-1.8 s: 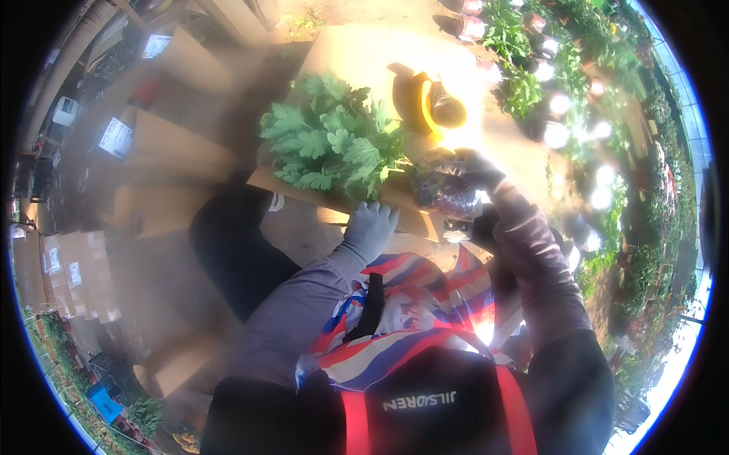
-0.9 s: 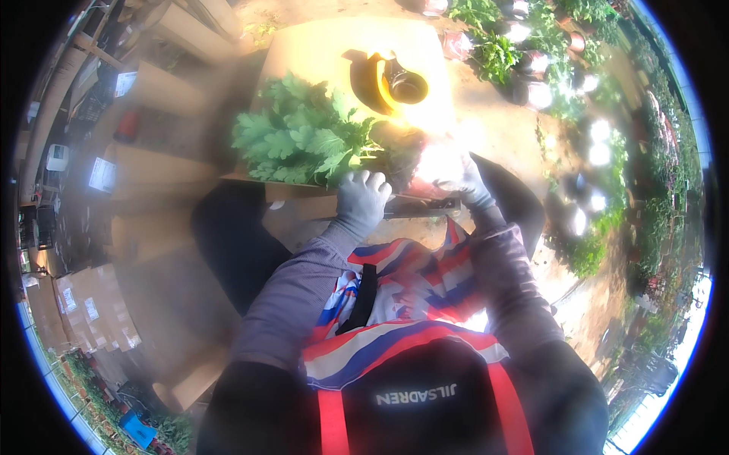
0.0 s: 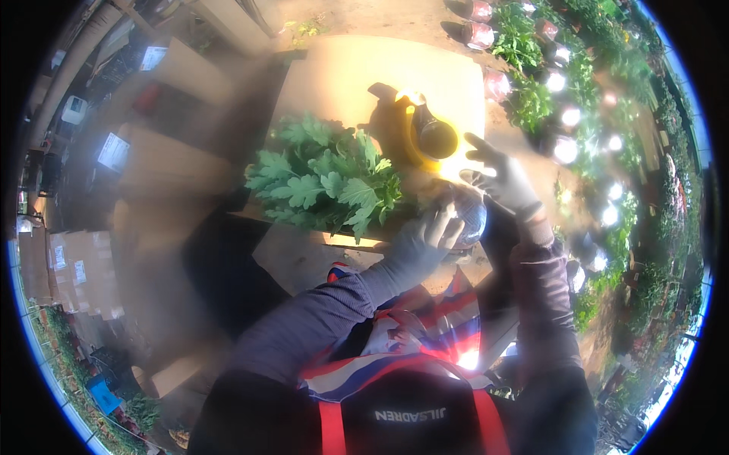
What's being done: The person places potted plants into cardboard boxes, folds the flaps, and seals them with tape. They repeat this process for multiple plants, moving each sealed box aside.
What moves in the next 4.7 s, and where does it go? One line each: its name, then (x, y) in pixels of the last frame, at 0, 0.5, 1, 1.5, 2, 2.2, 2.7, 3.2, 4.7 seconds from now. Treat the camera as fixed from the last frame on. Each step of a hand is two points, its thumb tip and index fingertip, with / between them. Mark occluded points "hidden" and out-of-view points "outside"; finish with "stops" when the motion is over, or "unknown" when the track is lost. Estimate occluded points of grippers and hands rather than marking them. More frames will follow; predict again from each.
leafy potted plant in plastic-wrapped pot: (359, 188) (365, 165) (370, 108) (364, 130) (376, 143) (376, 147) (375, 143) (377, 134) (355, 107)
brown cardboard wrapping sheet: (342, 227) (330, 206) (340, 148) (351, 172) (346, 187) (341, 196) (344, 185) (353, 174) (338, 145)
yellow tape dispenser: (428, 134) (432, 105) (531, 161) (458, 76) (466, 84) (466, 84) (466, 84) (466, 84) (491, 232)
left hand: (444, 241)/(458, 222) (458, 198)/(453, 172) (452, 143)/(457, 136) (442, 172)/(451, 162) (431, 184)/(442, 170) (422, 196)/(428, 188) (431, 177)/(428, 171) (448, 200)/(458, 181) (450, 144)/(455, 121)
right hand: (458, 180)/(464, 138) (449, 113)/(436, 102) (531, 140)/(536, 113) (453, 104)/(450, 93) (461, 199)/(459, 148) (459, 201)/(467, 144) (455, 197)/(470, 149) (472, 156)/(472, 136) (492, 204)/(501, 190)

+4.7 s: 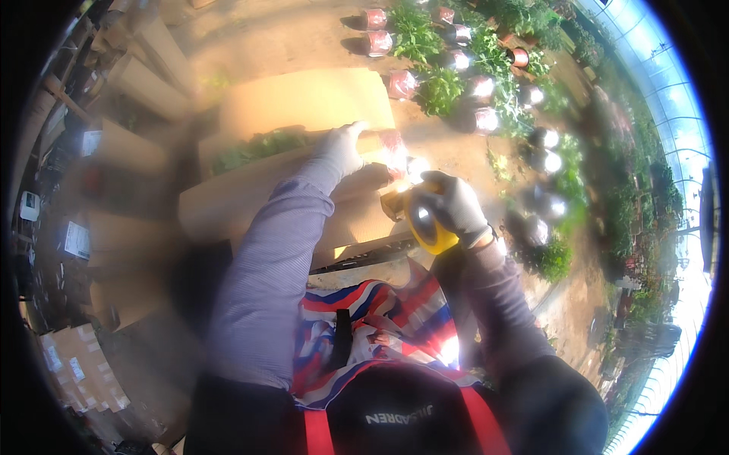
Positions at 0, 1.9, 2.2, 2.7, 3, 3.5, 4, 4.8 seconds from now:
leafy potted plant in plastic-wrapped pot: (273, 146) (231, 181) (220, 192) (236, 163) (234, 168) (216, 196) hidden hidden
brown cardboard wrapping sheet: (268, 184) (282, 216) (279, 219) (275, 195) (241, 202) (239, 222) (249, 220) (274, 216)
yellow tape dispenser: (424, 216) (362, 88) stops
left hand: (366, 152)/(366, 130) (319, 188)/(306, 171) (302, 182)/(285, 192) (244, 133)/(224, 142) (330, 128)/(331, 130) (287, 191)/(264, 175) (347, 196)/(335, 158) (348, 215)/(335, 176)
right hand: (416, 191)/(423, 176) (344, 170)/(340, 157) (342, 163)/(341, 157) (342, 136)/(342, 133) (346, 135)/(342, 120) (340, 153)/(342, 152) (348, 160)/(345, 157) (375, 113)/(375, 86)

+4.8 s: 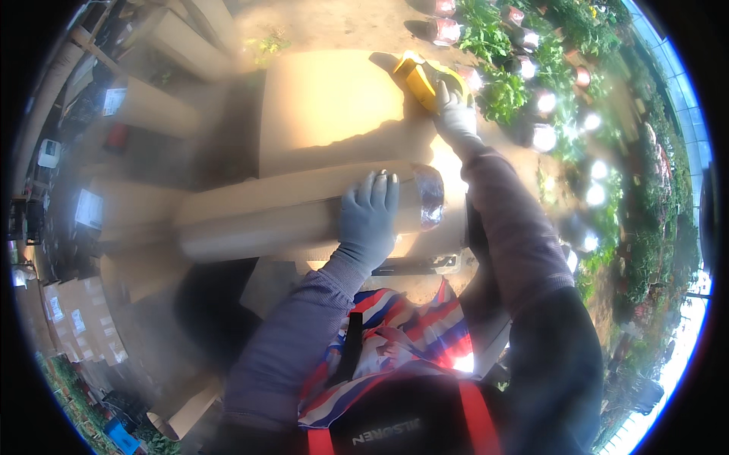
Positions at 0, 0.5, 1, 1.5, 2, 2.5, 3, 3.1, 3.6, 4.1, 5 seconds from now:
brown cardboard wrapping sheet: (313, 210) (300, 212) (293, 190) (331, 136) (317, 107) (314, 93) (331, 190) (328, 209) (343, 250) (325, 258) (337, 234)
yellow tape dispenser: (433, 83) (442, 127) (470, 246) (426, 205) (411, 145) (413, 141) (500, 218) (499, 222) (396, 160) (406, 237) (397, 66)
left hand: (394, 222)/(389, 178) (393, 210)/(394, 179) (391, 198)/(380, 154) (378, 107)/(375, 96) (351, 97)/(361, 55) (336, 78)/(346, 45) (389, 198)/(363, 131) (401, 215)/(380, 145) (395, 260)/(369, 213) (373, 245)/(349, 222) (382, 220)/(366, 187)
right hand: (436, 110)/(442, 80) (440, 119)/(430, 97) (468, 226)/(467, 186) (427, 205)/(437, 173) (416, 154)/(435, 125) (411, 121)/(423, 100) (526, 202)/(531, 178) (526, 206)/(529, 179) (379, 135)/(382, 127) (369, 223)/(372, 201) (410, 99)/(390, 73)

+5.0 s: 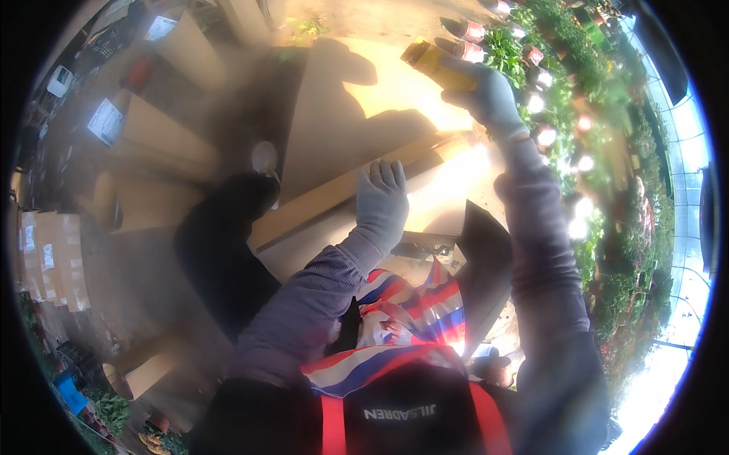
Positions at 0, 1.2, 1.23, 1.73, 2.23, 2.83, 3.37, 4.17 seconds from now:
brown cardboard wrapping sheet: (353, 202) (369, 206) (367, 201) (417, 162) outside (88, 294) (143, 259) hidden
yellow tape dispenser: (442, 68) (402, 92) stops
left hand: (397, 197)/(389, 164) (326, 298)/(273, 259) (331, 296)/(276, 255) (453, 269)/(443, 267) unknown
right hand: (452, 94)/(440, 71) (464, 132)/(457, 134) (468, 137)/(462, 136) (488, 183)/(487, 174) (368, 124)/(359, 107) (195, 227)/(190, 233) (486, 163)/(482, 147) (463, 315)/(464, 316)

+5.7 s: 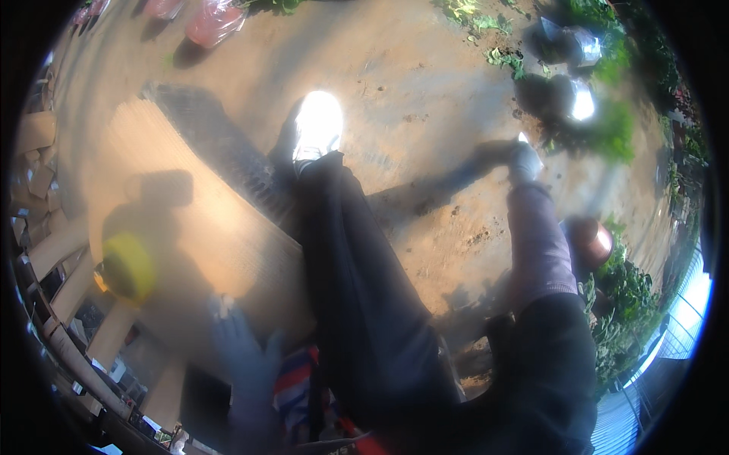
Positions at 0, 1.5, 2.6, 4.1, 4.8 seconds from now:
white shipping label: (526, 148) (239, 431) hidden hidden hidden
stack of flat cardboard sheets: (188, 227) (188, 227) (188, 227) (227, 242) (246, 236)
left hand: (278, 329)/(229, 299) (249, 437)/(247, 439) (269, 321)/(275, 313) (145, 331)/(137, 318) (142, 302)/(137, 296)
right hand: (517, 144)/(515, 146) (284, 297)/(257, 310) (325, 206)/(337, 197) (498, 267)/(500, 260) (522, 203)/(525, 200)

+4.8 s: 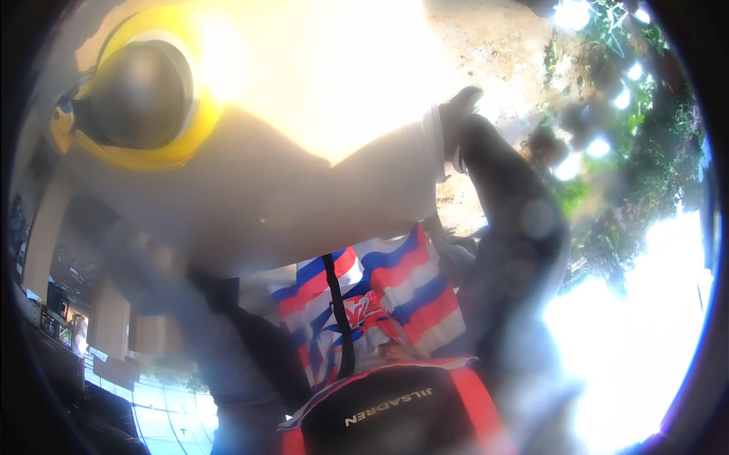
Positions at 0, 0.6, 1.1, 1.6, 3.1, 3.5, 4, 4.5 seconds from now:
yellow tape dispenser: (142, 91) (142, 91) (142, 91) (142, 91) outside hidden hidden hidden
stack of flat cardboard sheets: (273, 136) (248, 100) (221, 71) (231, 72) (226, 34) stops
left hand: (142, 238)/(126, 224) (163, 263)/(142, 268) (170, 232)/(150, 240) (193, 195)/(191, 190) (330, 153)/(340, 117) (335, 176)/(333, 141) (352, 312)/(341, 288) (317, 312)/(305, 290)
right hand: (495, 205)/(495, 202) (529, 140)/(528, 137) (629, 107)/(625, 96) (405, 102)/(406, 100) (206, 42)/outside unknown

